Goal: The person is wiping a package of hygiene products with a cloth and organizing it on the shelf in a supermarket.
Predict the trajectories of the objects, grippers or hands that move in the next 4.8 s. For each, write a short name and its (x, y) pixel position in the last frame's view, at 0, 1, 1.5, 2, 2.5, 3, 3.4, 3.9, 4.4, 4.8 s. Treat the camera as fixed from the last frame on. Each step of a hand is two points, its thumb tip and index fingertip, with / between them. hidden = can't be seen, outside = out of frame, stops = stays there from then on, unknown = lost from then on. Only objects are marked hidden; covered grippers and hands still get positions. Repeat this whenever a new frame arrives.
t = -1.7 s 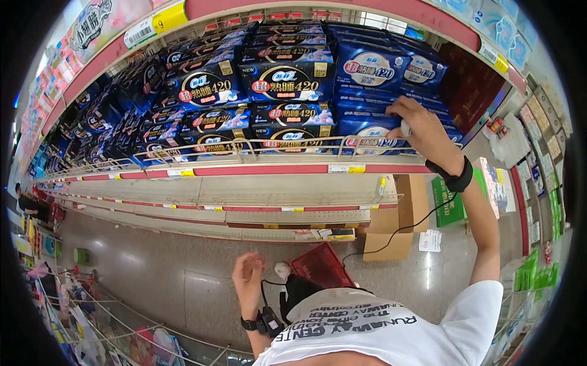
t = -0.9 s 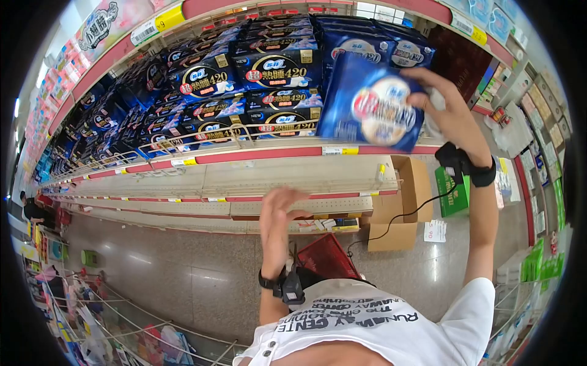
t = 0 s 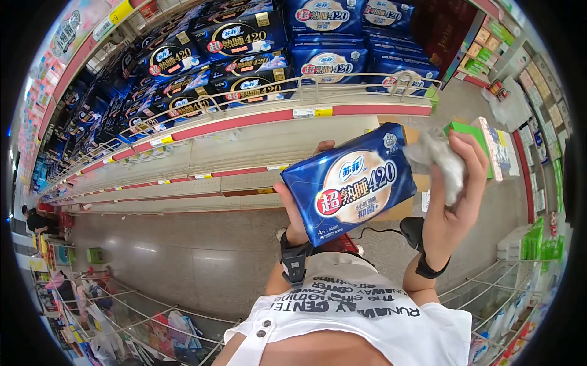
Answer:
blue sanitary pad pack: (350, 185) (348, 170) (345, 174) (345, 180) (342, 172) (372, 149) (345, 167) (334, 164) (360, 180) (353, 169)
white cloth: (440, 161) (325, 224) (325, 242) (393, 169) (421, 158) (432, 176) (403, 199) (351, 191) (404, 171) (399, 195)
left hand: (255, 180)/(329, 140) (252, 188)/(313, 148) (250, 182)/(308, 144) (275, 166)/(330, 142) (272, 158)/(312, 132) (350, 198)/(306, 123) (354, 196)/(318, 135) (325, 172)/(309, 134) (382, 249)/(349, 172) (345, 207)/(318, 164)
right hand: (432, 173)/(450, 138) (321, 230)/(307, 221) (329, 256)/(313, 242) (385, 175)/(386, 166) (425, 151)/(421, 139) (396, 170)/(415, 150) (403, 182)/(399, 160) (336, 197)/(336, 165) (389, 170)/(403, 156) (378, 196)/(403, 178)

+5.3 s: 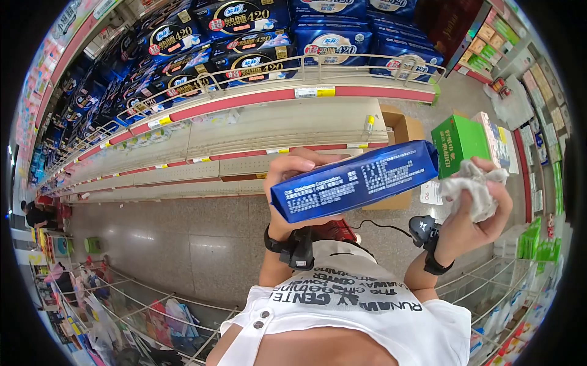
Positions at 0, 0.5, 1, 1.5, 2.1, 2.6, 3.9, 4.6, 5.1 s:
blue sanitary pad pack: (354, 181) (359, 197) (344, 178) (356, 148) (342, 142) (342, 147) (339, 182) (306, 199) (306, 187)
white cloth: (471, 188) (416, 257) (417, 172) (345, 163) (339, 201) (406, 161) (432, 201) (348, 250) (393, 217)
left hand: (342, 218)/(310, 161) (337, 226)/(312, 177) (334, 216)/(300, 173) (292, 151)/(311, 121) (268, 152)/(290, 122) (276, 151)/(298, 126) (374, 204)/(319, 144) (267, 195)/(314, 168) (261, 180)/(294, 151)
right hand: (456, 184)/(487, 178) (398, 263)/(442, 258) (414, 170)/(428, 155) (353, 182)/(350, 163) (348, 211)/(345, 203) (388, 158)/(410, 137) (404, 210)/(417, 190) (358, 274)/(346, 263) (375, 223)/(390, 202)

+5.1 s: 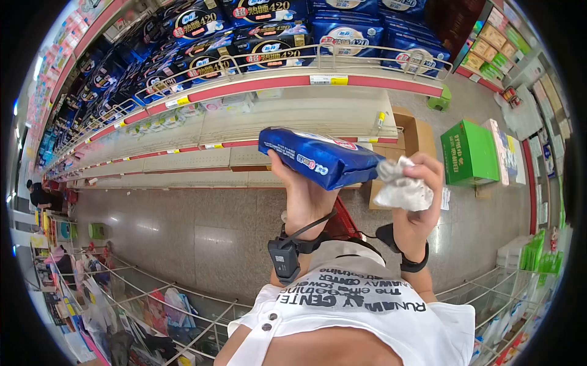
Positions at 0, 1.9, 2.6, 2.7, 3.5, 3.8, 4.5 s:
blue sanitary pad pack: (319, 157) (382, 120) (351, 36) (351, 36) (358, 50) (358, 52) (352, 43)
white cloth: (402, 186) (450, 115) (383, 23) (378, 20) (359, 16) (357, 23) hidden
blue sanitary pad pack: (346, 3) (346, 3) (346, 3) (346, 3) (346, 3) (344, 1) (373, 2)
left hand: (277, 147)/(309, 124) (311, 84)/(344, 88) (337, 18)/(341, 6) (337, 20)/(340, 9) (351, 42)/(345, 26) (346, 40)/(344, 25) (344, 38)/(350, 25)
right hand: (385, 194)/(400, 168) (413, 114)/(423, 75) (369, 23)/(375, 7) (367, 23)/(371, 7) (352, 22)/(351, 9) (352, 26)/(349, 14) outside

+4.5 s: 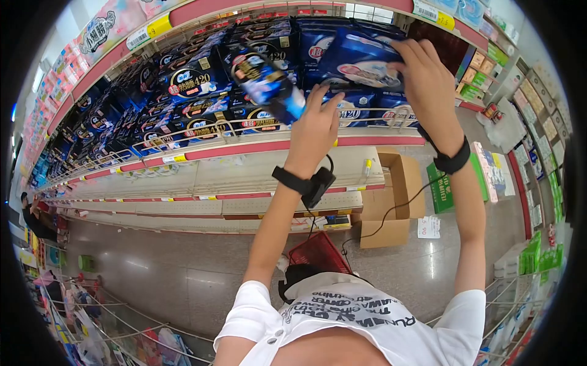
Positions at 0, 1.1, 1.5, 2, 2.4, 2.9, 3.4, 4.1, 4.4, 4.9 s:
white cloth: hidden (259, 172) (197, 173) (192, 137) (209, 117) (398, 195) (422, 225) (416, 216) (410, 214) (413, 191)
blue sanitary pad pack: (362, 62) (209, 214) (196, 207) (176, 170) (166, 139) (369, 168) (410, 197) (397, 175) (392, 164) (343, 203)
black and blue sanitary pad pack: (264, 82) (199, 165) (219, 157) (245, 146) (243, 125) (240, 88) (264, 65) (265, 65) (259, 66) (259, 66)
left hand: (335, 107)/(341, 93) (262, 126)/(263, 121) (264, 132)/(265, 127) (275, 165)/(281, 156) (237, 162)/(241, 144) (216, 118)/(202, 94) (263, 70)/(266, 43) (266, 73)/(270, 45) (293, 137)/(288, 108) unknown
right hand: (405, 64)/(394, 45) (251, 192)/(229, 171) (190, 191)/(189, 178) (184, 152)/(183, 138) (187, 130)/(194, 115) (385, 177)/(386, 165) (425, 207)/(429, 194) (413, 191)/(411, 179) (411, 183)/(404, 174) (394, 172)/(390, 157)

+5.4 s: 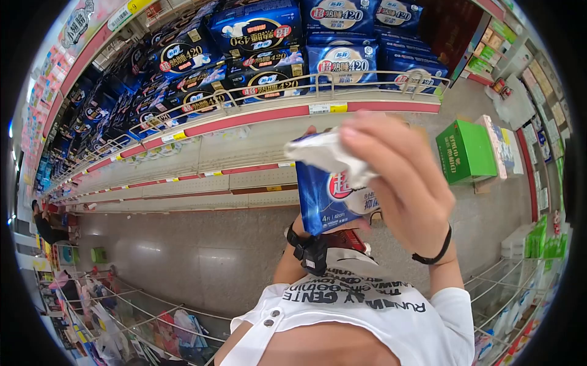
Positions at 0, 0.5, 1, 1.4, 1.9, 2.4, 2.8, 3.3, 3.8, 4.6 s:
white cloth: (328, 154) (295, 233) (362, 172) (329, 211) (357, 160) (389, 156) (383, 204) (332, 237) (329, 145) (412, 167)
blue sanitary pad pack: (349, 187) (340, 200) (331, 213) (324, 204) (324, 204) (332, 201) (331, 196) (324, 173) (340, 204) (317, 168)
right hand: (374, 172)/(364, 128) (333, 236)/(316, 212) (385, 195)/(384, 169) (349, 238)/(339, 215) (383, 187)/(379, 166) (411, 174)/(405, 160) (386, 232)/(381, 215) (358, 237)/(346, 230) (362, 168)/(347, 143) (411, 179)/(411, 160)

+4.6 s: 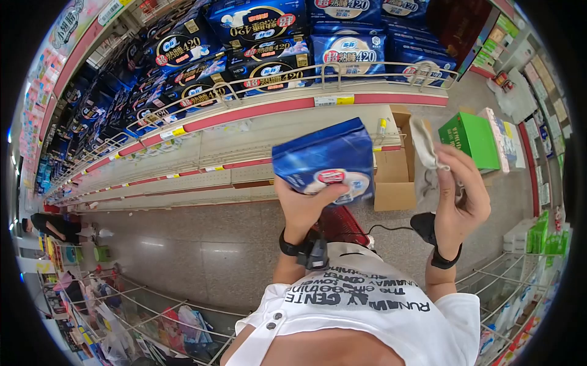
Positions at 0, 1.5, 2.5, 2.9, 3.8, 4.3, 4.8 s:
white cloth: (427, 165) hidden (336, 167) (338, 231) (347, 181) (247, 200) (229, 200)
blue sanitary pad pack: (326, 165) (371, 158) (337, 222) (320, 201) (268, 211) (269, 217) (244, 222)
left hand: (338, 183)/(302, 149) (343, 179)/(289, 159) (323, 211)/(320, 149) (301, 192)/(303, 148) (265, 223)/(229, 171) (283, 244)/(251, 166) (266, 243)/(218, 174)
right hand: (425, 178)/(427, 159) (392, 173)/(411, 156) (353, 208)/(347, 182) (348, 259)/(335, 251) (350, 160)/(342, 155) (245, 204)/(241, 183) (239, 198)/(220, 200)

